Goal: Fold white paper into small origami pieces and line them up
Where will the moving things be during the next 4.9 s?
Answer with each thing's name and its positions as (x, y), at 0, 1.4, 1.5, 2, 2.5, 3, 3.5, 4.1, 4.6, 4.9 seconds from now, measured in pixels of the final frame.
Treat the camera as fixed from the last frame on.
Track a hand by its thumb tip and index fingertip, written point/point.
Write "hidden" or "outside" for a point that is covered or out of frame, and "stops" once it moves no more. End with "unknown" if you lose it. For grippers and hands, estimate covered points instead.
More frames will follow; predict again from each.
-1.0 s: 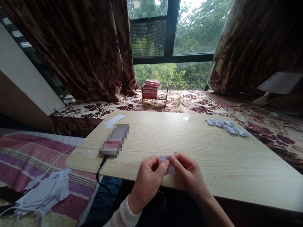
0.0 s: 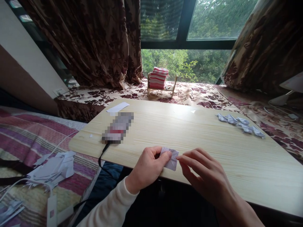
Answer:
left hand: (172, 152)/(172, 163) (176, 159)/(167, 168) (176, 158)/(168, 168) (175, 159)/(167, 168) (174, 157)/(169, 167) (172, 159)/(170, 170) (173, 162)/(169, 171) (169, 158)/(170, 166) (170, 158)/(173, 167) (171, 157)/(172, 167)
right hand: (183, 163)/(175, 161) (182, 163)/(178, 167) (182, 163)/(177, 167) (181, 163)/(177, 168) (184, 164)/(179, 166) (182, 162)/(178, 165) stops

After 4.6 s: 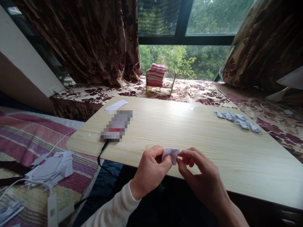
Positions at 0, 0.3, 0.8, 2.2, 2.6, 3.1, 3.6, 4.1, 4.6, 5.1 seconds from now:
left hand: (170, 156)/(172, 164) (170, 155)/(172, 164) (170, 154)/(173, 164) (172, 153)/(170, 164) (172, 157)/(169, 167) (173, 157)/(168, 165) (173, 157)/(171, 163) (173, 157)/(174, 162) (171, 158)/(165, 166) (169, 156)/(164, 165)
right hand: (181, 160)/(178, 158) (180, 157)/(179, 160) (175, 155)/(175, 156) (174, 153)/(173, 156) (183, 149)/(179, 152) (178, 155)/(177, 154) (178, 159)/(174, 153) (177, 159)/(174, 159) (179, 158)/(176, 162) (180, 160)/(172, 163)

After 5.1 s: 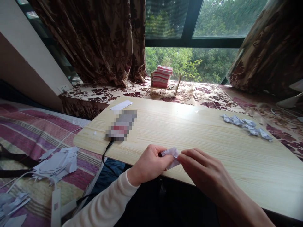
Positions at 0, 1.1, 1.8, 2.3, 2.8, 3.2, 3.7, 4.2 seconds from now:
small folded white origami paper: (172, 157) (170, 154) (169, 156) (170, 157) (173, 159) (179, 161) (176, 157) (176, 157)
left hand: (174, 158)/(169, 167) (172, 150)/(171, 162) (173, 152)/(169, 164) (172, 153)/(170, 164) (177, 158)/(172, 168) (180, 159)/(180, 171) (179, 154)/(180, 162) (178, 157)/(177, 165)
right hand: (185, 163)/(177, 165) (182, 150)/(178, 158) (179, 154)/(176, 163) (178, 156)/(177, 163) (179, 155)/(177, 162) (183, 152)/(182, 164) (190, 148)/(179, 153) (188, 158)/(186, 156)

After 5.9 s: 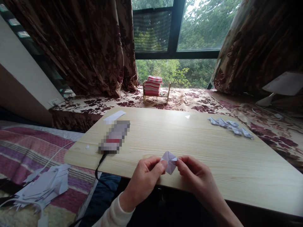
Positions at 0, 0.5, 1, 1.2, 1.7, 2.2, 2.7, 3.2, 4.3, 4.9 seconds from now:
small folded white origami paper: (169, 162) (163, 161) (165, 163) (165, 161) (163, 160) (163, 161) (163, 163) (162, 163) (168, 159) (173, 165)
left hand: (168, 161)/(170, 172) (171, 162)/(168, 171) (169, 164)/(166, 173) (169, 162)/(167, 173) (168, 162)/(165, 174) (167, 163)/(167, 172) (167, 164)/(163, 174) (167, 159)/(166, 169) (169, 160)/(170, 160) (174, 159)/(176, 166)
right hand: (175, 160)/(174, 167) (174, 166)/(170, 162) (176, 160)/(173, 166) (180, 161)/(176, 163) (174, 168)/(169, 166) (172, 165)/(171, 169) (170, 165)/(170, 173) (170, 164)/(169, 172) (185, 157)/(178, 165) (178, 160)/(175, 162)

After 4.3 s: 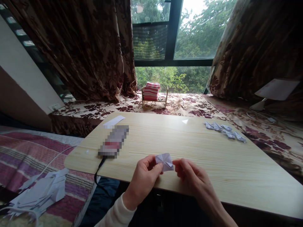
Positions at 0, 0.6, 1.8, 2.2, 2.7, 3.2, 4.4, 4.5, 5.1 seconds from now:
small folded white origami paper: (164, 162) (169, 168) (165, 169) (164, 168) (165, 169) (164, 170) stops
left hand: (165, 163)/(167, 163) (169, 161)/(172, 168) (169, 168)/(167, 176) (169, 169)/(167, 176) (168, 171)/(168, 177) (169, 167)/(168, 175) (168, 167)/(169, 177) (168, 168)/(169, 178) (168, 169)/(167, 179)
right hand: (180, 159)/(174, 168) (174, 163)/(171, 164) (174, 169)/(174, 172) (174, 170)/(170, 171) (176, 171)/(172, 176) (176, 174)/(170, 173) (174, 165)/(171, 170) (172, 165)/(171, 175) (169, 167)/(170, 177)

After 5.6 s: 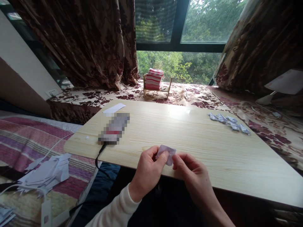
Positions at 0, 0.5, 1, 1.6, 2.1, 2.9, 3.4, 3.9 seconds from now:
small folded white origami paper: (167, 154) (166, 159) (165, 160) (166, 160) (166, 162) (164, 159) (165, 160) (165, 157)
left hand: (169, 151)/(169, 159) (170, 155)/(167, 165) (170, 156)/(165, 167) (168, 157)/(168, 166) (169, 158)/(170, 168) (168, 159)/(163, 168) (170, 160)/(164, 169) (168, 155)/(163, 166)
right hand: (174, 156)/(173, 163) (177, 158)/(168, 153) (178, 160)/(172, 162) (174, 158)/(172, 163) (174, 158)/(175, 164) (170, 157)/(172, 165) (170, 156)/(172, 166) (172, 159)/(173, 170)

